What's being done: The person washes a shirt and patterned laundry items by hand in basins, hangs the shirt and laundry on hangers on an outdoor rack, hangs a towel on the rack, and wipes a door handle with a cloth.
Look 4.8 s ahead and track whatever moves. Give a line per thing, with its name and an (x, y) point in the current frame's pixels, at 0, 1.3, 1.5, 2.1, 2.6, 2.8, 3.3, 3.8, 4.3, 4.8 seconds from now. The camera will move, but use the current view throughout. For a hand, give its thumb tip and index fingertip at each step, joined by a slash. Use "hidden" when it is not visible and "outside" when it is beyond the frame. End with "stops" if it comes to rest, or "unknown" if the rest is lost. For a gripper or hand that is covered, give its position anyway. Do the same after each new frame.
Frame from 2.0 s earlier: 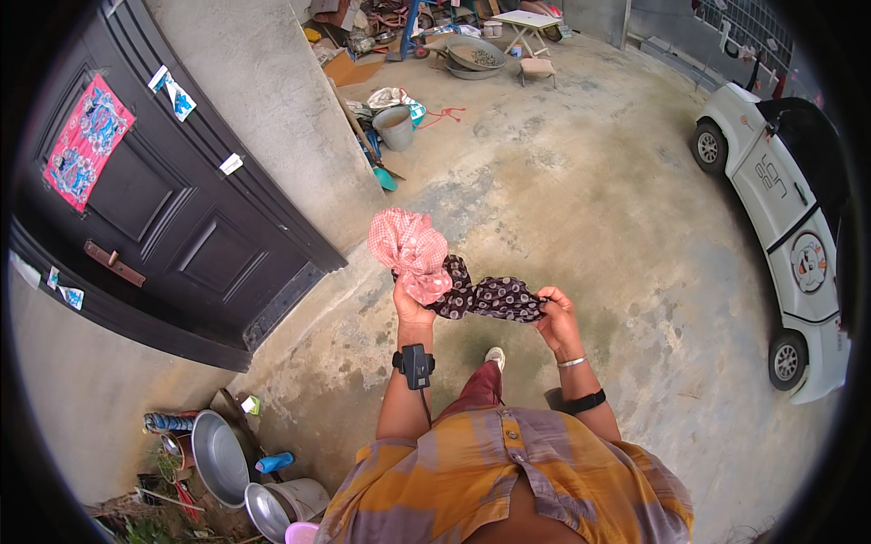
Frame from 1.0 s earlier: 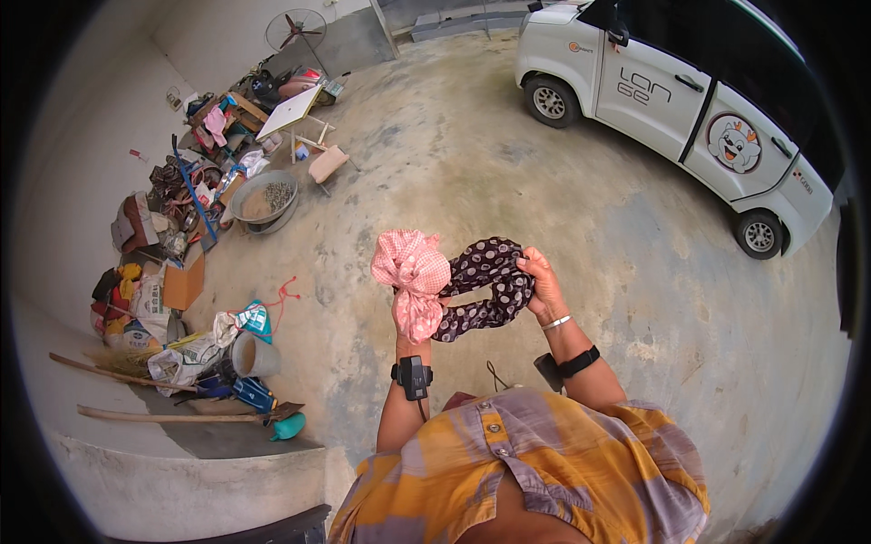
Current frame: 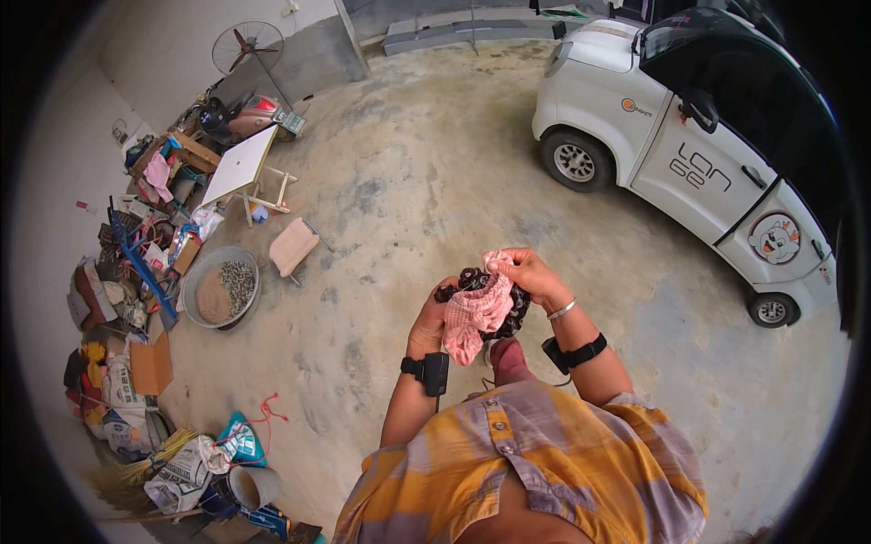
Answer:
pink checkered sleeve cover: (475, 310) (439, 16) (450, 5) outside outside outside outside outside stops
dark floral sleeve cover: (498, 302) (446, 34) (453, 25) outside outside outside outside outside outside outside
left hand: (461, 297)/(466, 283) (432, 45)/(438, 47) (442, 36)/(447, 40) outside outside outside outside outside stops
right hand: (494, 261)/(489, 264) (452, 7)/(451, 7) outside/(455, 0) outside outside outside outside outside outside outside

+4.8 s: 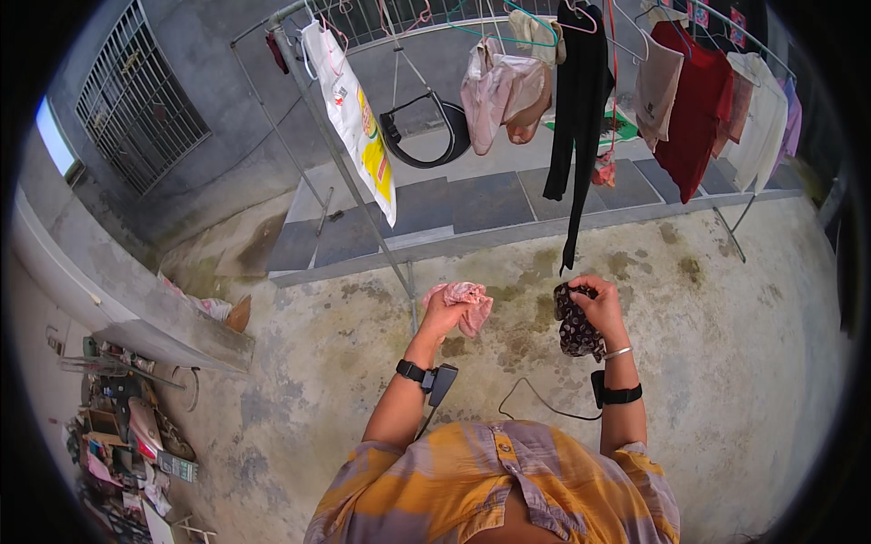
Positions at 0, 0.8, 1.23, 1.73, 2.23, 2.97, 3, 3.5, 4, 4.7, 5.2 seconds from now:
pink checkered sleeve cover: (465, 305) (325, 325) (267, 288) (248, 239) (230, 216) (256, 190) (255, 191) (257, 182) (268, 159) (300, 198) (313, 305)
dark floral sleeve cover: (578, 324) (340, 305) (270, 271) (254, 225) (227, 206) (256, 181) (256, 183) (252, 173) (272, 146) (310, 179) (324, 265)
pink wire hanger: hidden hidden hidden (328, 5) (328, 5) (324, 4) (324, 4) (314, 8) (284, 128) (293, 181) (321, 260)
left hand: (472, 302)/(473, 291) (325, 311)/(324, 303) (271, 276)/(265, 262) (244, 231)/(241, 230) (226, 210)/(220, 213) (247, 187)/(243, 189) (247, 188)/(245, 190) (250, 181)/(244, 183) (261, 154)/(264, 152) (298, 203)/(307, 197) (320, 307)/(336, 294)
right hand: (571, 297)/(571, 287) (335, 286)/(327, 272) (264, 255)/(255, 252) (255, 179)/(257, 174) (301, 62)/(309, 56) (320, 8)/(329, 6) (320, 7)/(328, 7) (312, 21)/(313, 25) (286, 142)/(286, 147) (272, 217)/(273, 219) (288, 308)/(289, 308)

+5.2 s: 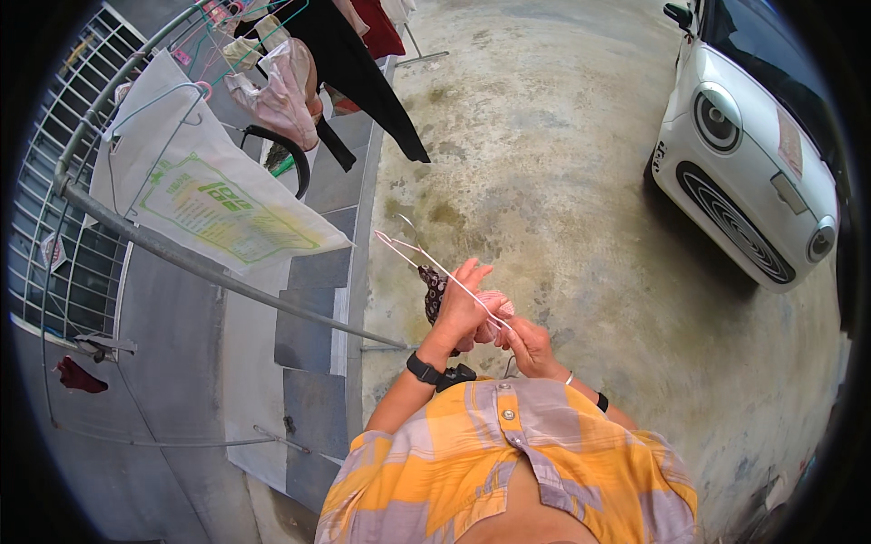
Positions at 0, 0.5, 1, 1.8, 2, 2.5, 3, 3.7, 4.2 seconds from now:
pink checkered sleeve cover: (491, 314) (582, 170) (573, 71) outside outside outside outside outside outside
dark floral sleeve cover: (434, 291) (549, 153) (541, 71) outside outside outside outside outside outside
pink wire hanger: (438, 271) (555, 118) (554, 33) outside outside outside outside outside outside
left hand: (496, 301)/(484, 268) (520, 166)/(519, 160) (517, 47)/(514, 50) outside outside outside outside outside outside
right hand: (507, 332)/(502, 337) (619, 189)/(610, 204) (614, 71)/(606, 82) outside outside outside outside outside outside

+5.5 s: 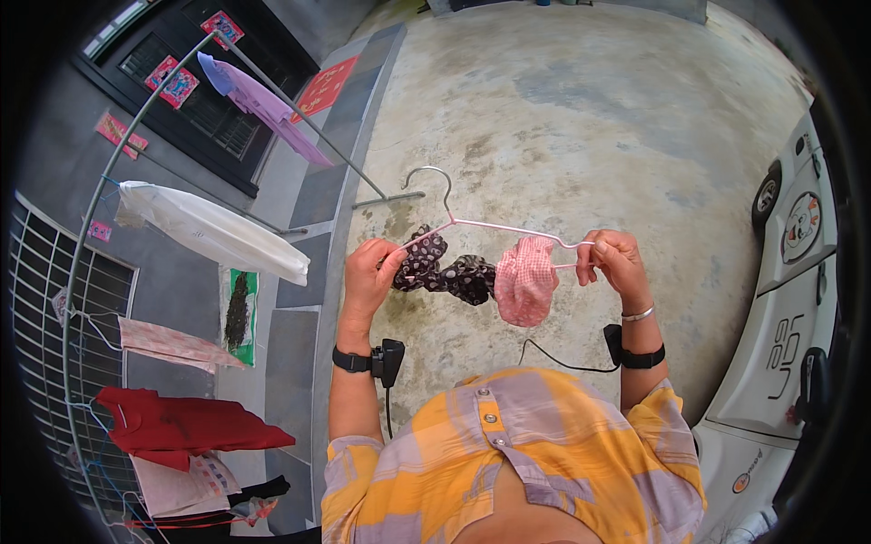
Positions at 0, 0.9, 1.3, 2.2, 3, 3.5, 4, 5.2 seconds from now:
pink checkered sleeve cover: (525, 282) (537, 264) (541, 278) (565, 259) (569, 239) (560, 264) (562, 266) (528, 194)
dark floral sleeve cover: (446, 272) (486, 295) (472, 312) (484, 305) (488, 298) (494, 312) (494, 299) (480, 264)
pink wire hanger: (460, 234) (492, 249) (487, 261) (495, 265) (493, 252) (511, 263) (511, 263) (469, 212)
left hand: (408, 255)/(398, 251) (448, 285)/(442, 291) (442, 294)/(436, 302) (448, 294)/(444, 298) (451, 289)/(447, 295) (468, 296)/(463, 303) (468, 295)/(463, 301) (438, 255)/(436, 265)
right hand: (600, 242)/(598, 264) (544, 275)/(557, 280) (556, 253)/(565, 260) (600, 251)/(615, 238) (548, 265)/(557, 260) (576, 240)/(556, 239) (563, 261)/(559, 247) (465, 299)/(457, 279)

